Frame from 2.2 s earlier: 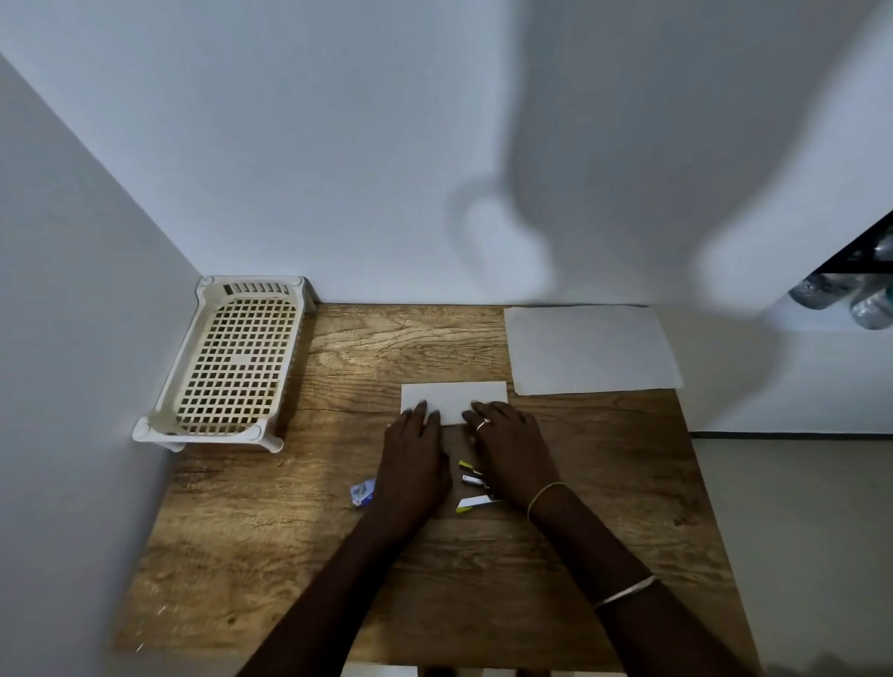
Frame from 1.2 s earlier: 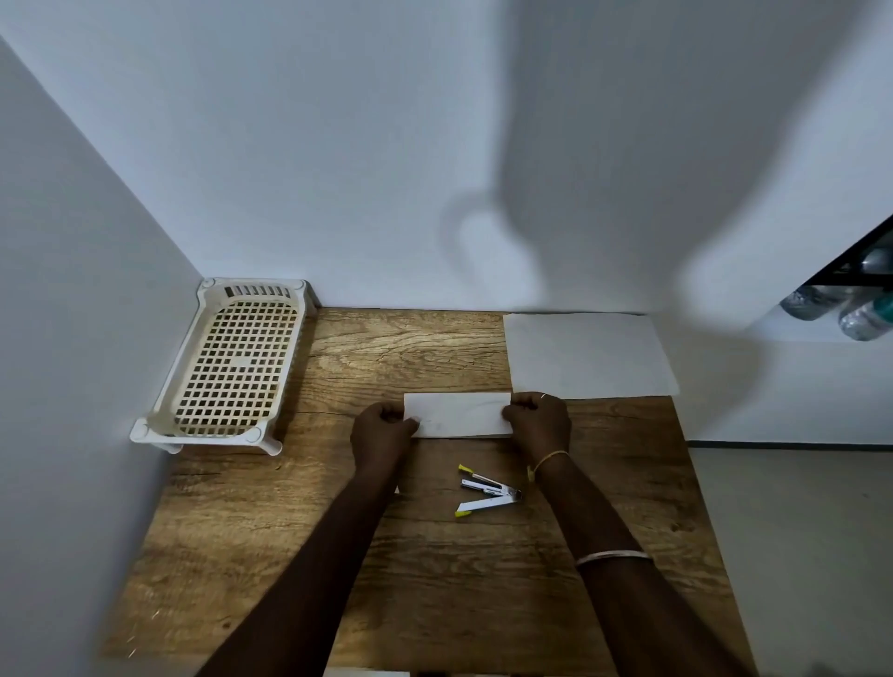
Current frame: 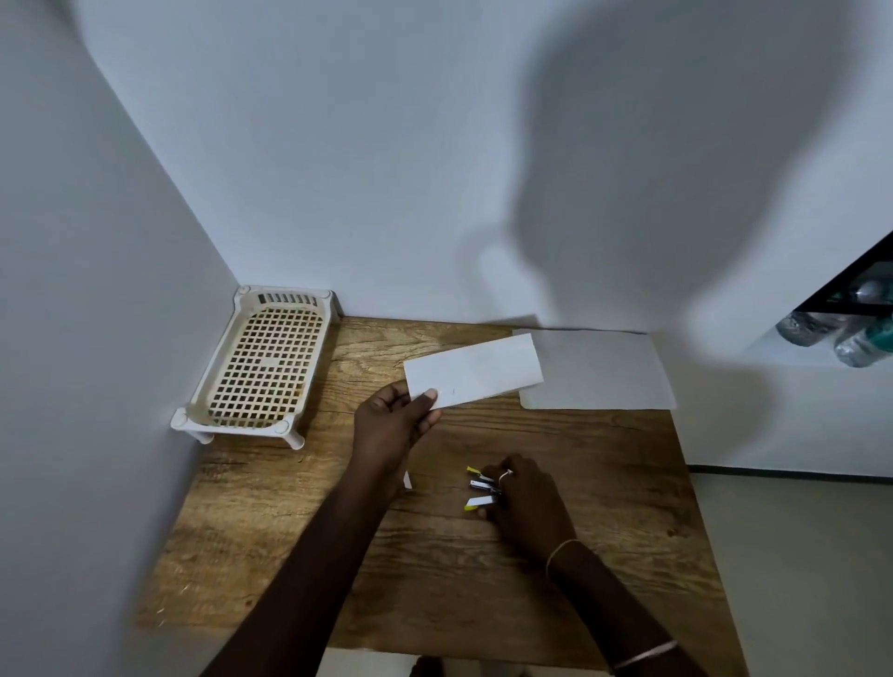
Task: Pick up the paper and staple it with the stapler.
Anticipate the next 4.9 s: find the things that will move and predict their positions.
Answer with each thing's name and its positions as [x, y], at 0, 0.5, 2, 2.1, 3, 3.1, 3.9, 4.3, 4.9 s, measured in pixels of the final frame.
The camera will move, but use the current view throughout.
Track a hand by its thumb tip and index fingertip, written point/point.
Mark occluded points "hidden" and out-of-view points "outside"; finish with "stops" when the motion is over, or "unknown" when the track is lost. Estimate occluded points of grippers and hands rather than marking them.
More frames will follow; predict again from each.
folded white paper: [473, 371] [471, 366] [491, 374] [489, 374] [486, 381] [485, 382] [496, 394] [496, 394] [479, 393]
yellow and silver stapler: [484, 490] [477, 444] [483, 416] [483, 416] [475, 418] [476, 420] [489, 444] [484, 428] [486, 444]
left hand: [433, 394]/[428, 384] [431, 390]/[424, 379] [444, 390]/[419, 372] [444, 391]/[415, 370] [442, 402]/[427, 375] [442, 403]/[428, 376] [485, 405]/[449, 381] [461, 386]/[459, 377] [446, 386]/[442, 377]
right hand: [480, 505]/[480, 466] [473, 457]/[466, 447] [482, 403]/[467, 403] [481, 403]/[466, 404] [469, 404]/[461, 411] [467, 405]/[459, 412] [475, 426]/[476, 414] [481, 417]/[471, 412] [477, 449]/[484, 432]

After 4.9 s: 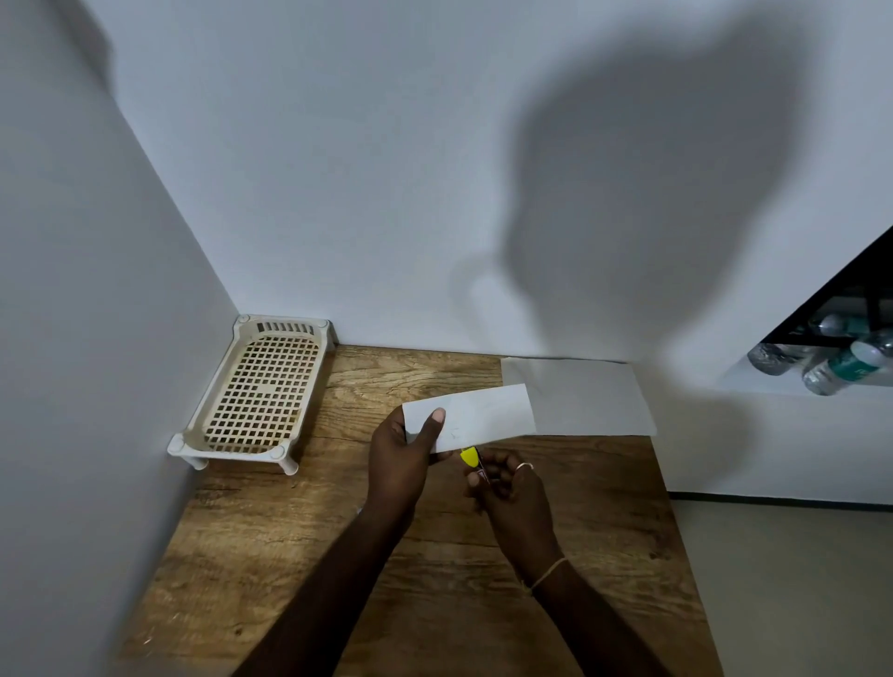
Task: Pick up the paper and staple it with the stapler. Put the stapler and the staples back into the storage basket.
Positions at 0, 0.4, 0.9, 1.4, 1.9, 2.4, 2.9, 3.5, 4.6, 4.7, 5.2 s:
folded white paper: [469, 419] [463, 435] [459, 443] [455, 444] [458, 437] [456, 435] [456, 437] [455, 436] [456, 363] stops
yellow and silver stapler: [476, 468] [487, 490] [485, 505] stops
left hand: [438, 412]/[434, 404] [433, 429]/[430, 421] [430, 436]/[427, 429] [428, 437]/[424, 431] [434, 436]/[423, 428] [426, 438]/[412, 424] [429, 435]/[406, 422] [444, 486]/[438, 452] [444, 403]/[439, 375] [441, 403]/[439, 373] [402, 512]/[399, 460]
right hand: [467, 473]/[473, 456] [488, 498]/[485, 478] [486, 514]/[478, 491] [507, 472]/[504, 462] [504, 435]/[511, 429] [493, 436]/[503, 439] [491, 439]/[502, 445] [465, 469]/[468, 457] [464, 390]/[469, 381] [464, 390]/[469, 380] [435, 489]/[429, 474]

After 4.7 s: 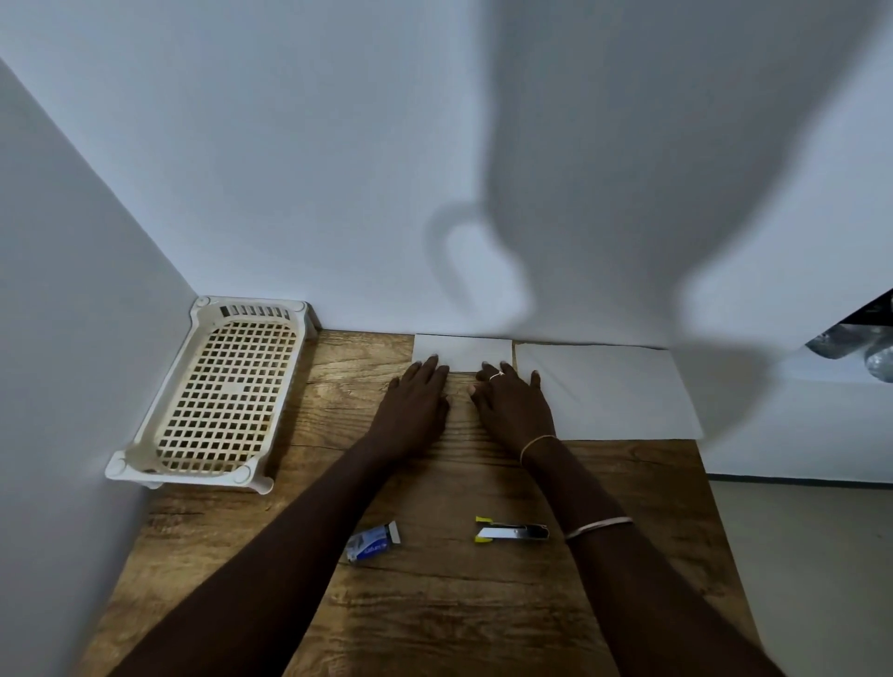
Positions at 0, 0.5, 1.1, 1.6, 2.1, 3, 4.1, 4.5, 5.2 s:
small blue staple box: [371, 542] [372, 548] [366, 564] [358, 573] [363, 580] [387, 588] [387, 597] [390, 591] [386, 589]
left hand: [445, 402]/[442, 364] [399, 547]/[394, 479] [382, 569]/[383, 524] [380, 568]/[378, 527] [385, 576]/[382, 528] [402, 588]/[398, 538] [409, 585]/[402, 532] stops
right hand: [473, 387]/[479, 373] [440, 518]/[432, 497] [394, 537]/[394, 538] [391, 542]/[388, 539] [391, 539]/[392, 540] [424, 525]/[414, 543] [424, 558]/[420, 549] [417, 557]/[424, 524] [419, 548]/[416, 549]

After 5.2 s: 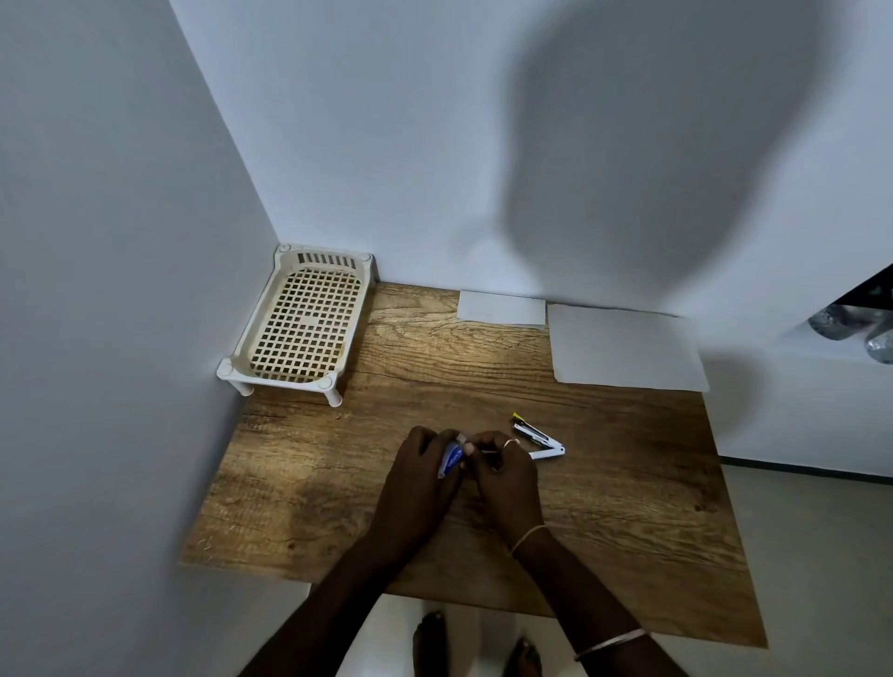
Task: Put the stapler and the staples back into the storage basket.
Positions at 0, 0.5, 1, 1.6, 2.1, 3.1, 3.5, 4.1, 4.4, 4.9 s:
yellow and silver stapler: [537, 440] [537, 440] [537, 440] [537, 440] [537, 440] [537, 440] [529, 452] [530, 454] [495, 425] [432, 372]
small blue staple box: [451, 458] [451, 453] [448, 456] [450, 457] [457, 455] [468, 455] [520, 439] [537, 444] [528, 441] [425, 360]
left hand: [462, 468]/[456, 432] [462, 466]/[452, 422] [463, 462]/[448, 418] [462, 467]/[456, 426] [468, 469]/[458, 422] [480, 477]/[471, 427] [518, 448]/[523, 410] [522, 468]/[538, 408] [516, 445]/[530, 401] [406, 375]/[419, 328]
right hand: [469, 445]/[466, 445] [460, 443]/[464, 433] [464, 452]/[457, 440] [460, 441]/[455, 439] [468, 447]/[462, 452] [486, 450]/[480, 445] [529, 456]/[531, 422] [537, 452]/[536, 425] [530, 450]/[528, 425] [429, 373]/[428, 359]

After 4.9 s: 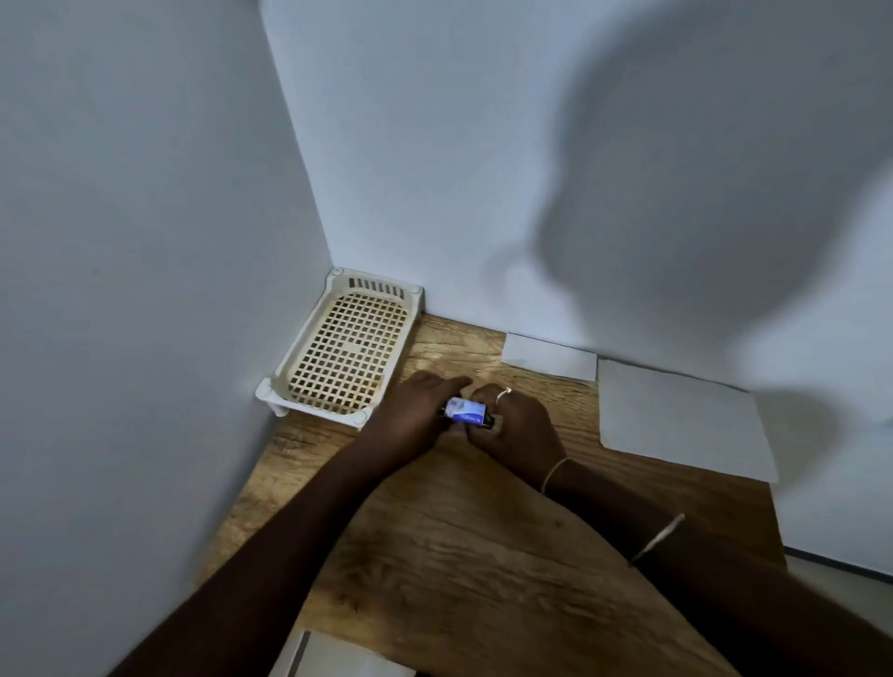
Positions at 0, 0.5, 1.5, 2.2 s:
yellow and silver stapler: [472, 423] [379, 324] [359, 303] [366, 303]
small blue staple box: [466, 410] [379, 316] [370, 308] [345, 361]
left hand: [445, 422]/[464, 375] [362, 334]/[372, 313] [361, 322]/[367, 286] [328, 369]/[338, 352]
right hand: [469, 426]/[469, 409] [382, 332]/[386, 313] [374, 316]/[380, 302] [338, 369]/[359, 357]

